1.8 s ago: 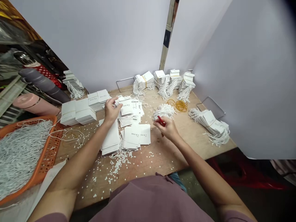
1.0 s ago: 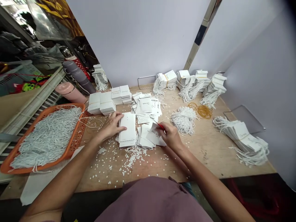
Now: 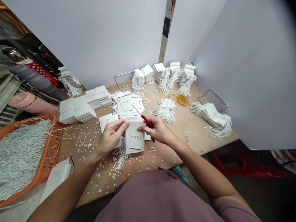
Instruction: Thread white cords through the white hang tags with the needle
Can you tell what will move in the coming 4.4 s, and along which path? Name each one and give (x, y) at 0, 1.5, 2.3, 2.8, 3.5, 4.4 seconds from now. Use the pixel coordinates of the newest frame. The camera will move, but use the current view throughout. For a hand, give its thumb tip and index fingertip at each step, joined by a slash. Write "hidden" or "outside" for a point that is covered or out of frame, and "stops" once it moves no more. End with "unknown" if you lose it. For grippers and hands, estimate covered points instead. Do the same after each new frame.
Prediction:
red-handled needle tool: (147, 121) (154, 122) (171, 134) (200, 130) (204, 114) (184, 115)
large white hang tag: (135, 139) (142, 139) (160, 139) (183, 142) (188, 129) (162, 128)
printed white hang tag: (135, 136) (142, 137) (162, 136) (185, 140) (190, 127) (163, 127)
white cord: hidden hidden hidden hidden (169, 106) (155, 109)
left hand: (132, 124)/(133, 128) (139, 127)/(139, 126) (159, 129)/(156, 127) (160, 115)/(162, 116) (177, 98)/(172, 102) (162, 115)/(161, 119)
right hand: (138, 128)/(143, 131) (144, 127)/(144, 129) (163, 131)/(160, 127) (191, 127)/(186, 125) (196, 111)/(189, 112) (175, 111)/(170, 111)

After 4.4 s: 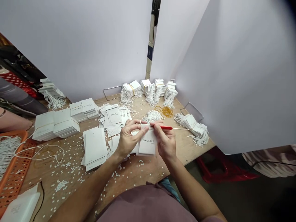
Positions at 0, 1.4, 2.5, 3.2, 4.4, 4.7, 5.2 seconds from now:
red-handled needle tool: (166, 128) (168, 135) (162, 109) (129, 135) (141, 135) (139, 135) (141, 148)
large white hang tag: (148, 141) (136, 144) (118, 124) (112, 129) hidden hidden hidden
printed white hang tag: (148, 140) (136, 143) (118, 122) (112, 127) stops
large white hang tag: (95, 144) (95, 144) (95, 144) (92, 147) (110, 147) (105, 144) (99, 154)
white cord: (141, 123) (149, 136) (109, 113) hidden hidden hidden hidden
left hand: (147, 129)/(146, 132) (135, 142)/(141, 138) (113, 114)/(112, 115) (94, 135)/(94, 129) (109, 136)/(107, 127) (95, 135)/(92, 133) (99, 145)/(100, 139)
right hand: (158, 125)/(154, 125) (152, 141)/(144, 133) (151, 111)/(151, 109) (126, 138)/(126, 137) (141, 138)/(139, 140) (137, 143)/(136, 138) (142, 149)/(136, 149)

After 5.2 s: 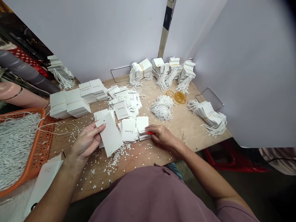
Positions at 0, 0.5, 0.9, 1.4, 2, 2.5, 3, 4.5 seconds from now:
red-handled needle tool: (150, 133) (143, 154) (141, 156) (147, 124) (151, 122) (153, 129) (169, 125) (188, 109)
large white hang tag: (110, 134) (132, 140) (131, 139) (136, 138) (136, 138) (136, 141) (140, 140) (181, 121)
printed white hang tag: (143, 126) (134, 136) (133, 138) (136, 139) (137, 140) (136, 141) (139, 140) (176, 120)
left hand: (109, 125)/(110, 121) (127, 121)/(130, 121) (131, 126)/(132, 121) (134, 128)/(136, 124) (135, 129)/(137, 123) (136, 129)/(136, 127) (139, 128)/(137, 127) (170, 105)/(167, 105)
right hand: (151, 133)/(145, 132) (147, 148)/(136, 140) (144, 151)/(136, 143) (138, 128)/(141, 128) (138, 127)/(143, 122) (143, 130)/(138, 128) (160, 124)/(153, 126) (184, 107)/(178, 107)

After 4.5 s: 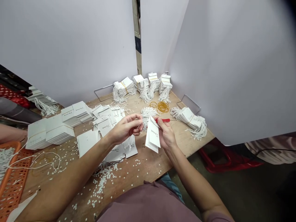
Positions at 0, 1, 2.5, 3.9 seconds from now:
red-handled needle tool: (164, 120) (148, 126) (142, 143) (143, 137)
large white hang tag: (152, 136) (143, 142) (131, 148) (125, 159)
printed white hang tag: (154, 133) (144, 138) (132, 147) (125, 158)
white cord: (141, 124) (131, 130) (132, 135) (133, 148)
left hand: (144, 121)/(142, 121) (132, 126)/(132, 125) (131, 138)/(131, 135) (125, 149)/(128, 148)
right hand: (159, 119)/(155, 120) (144, 124)/(141, 125) (137, 141)/(134, 137) (133, 138)/(133, 139)

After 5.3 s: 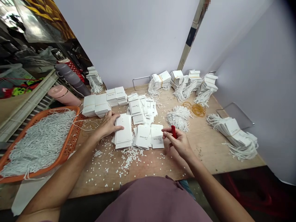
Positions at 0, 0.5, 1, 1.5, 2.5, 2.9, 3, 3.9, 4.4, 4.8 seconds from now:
red-handled needle tool: (173, 131) (162, 137) (127, 140) (128, 143) (160, 125) (162, 128) (163, 128) (164, 129) (169, 134) (180, 129)
large white hang tag: (123, 128) (123, 129) (123, 129) (123, 127) (131, 138) (140, 139) (141, 139) (154, 143) (154, 145) (152, 145)
printed white hang tag: (157, 136) (157, 136) (157, 136) (157, 136) (157, 136) (157, 135) (157, 136) (155, 143) (154, 144) (153, 144)
left hand: (124, 127)/(122, 117) (122, 122)/(120, 117) (123, 123)/(124, 120) (120, 121)/(120, 119) (133, 128)/(127, 121) (140, 131)/(137, 124) (141, 132)/(140, 127) (155, 132)/(156, 131) stops
right hand: (164, 132)/(163, 131) (153, 137)/(151, 136) (128, 142)/(130, 139) (131, 138)/(131, 140) (156, 138)/(159, 128) (159, 137)/(160, 132) (161, 135)/(163, 133) (158, 137)/(161, 130) (163, 135)/(158, 134) (173, 126)/(169, 133)

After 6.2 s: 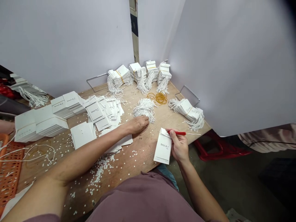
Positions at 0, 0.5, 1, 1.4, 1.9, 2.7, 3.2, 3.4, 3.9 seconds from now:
red-handled needle tool: (179, 133) (178, 132) (162, 114) (155, 117) (152, 120) (154, 121) (165, 124) (153, 127) (148, 129)
large white hang tag: (163, 147) (163, 147) (151, 131) (146, 134) (141, 136) (136, 138) (133, 140) (131, 141) (131, 142)
printed white hang tag: (164, 145) (163, 145) (151, 129) (147, 133) (142, 134) (136, 136) (133, 139) (131, 139) (131, 141)
white cord: hidden (146, 120) (137, 122) (134, 124) (131, 126) (136, 121) (138, 123) (138, 126) (136, 128)
left hand: (147, 125)/(146, 128) (147, 121)/(147, 123) (143, 114)/(141, 118) (137, 116)/(136, 119) (134, 117)/(133, 120) (138, 126)/(138, 129) (133, 126)/(132, 133) (133, 128)/(132, 134) (131, 130)/(132, 134)
right hand: (170, 131)/(167, 130) (170, 130)/(166, 129) (156, 113)/(152, 114) (149, 116)/(145, 117) (146, 118)/(143, 120) (147, 118)/(144, 118) (158, 119)/(150, 119) (143, 128)/(140, 121) (139, 129)/(136, 124)

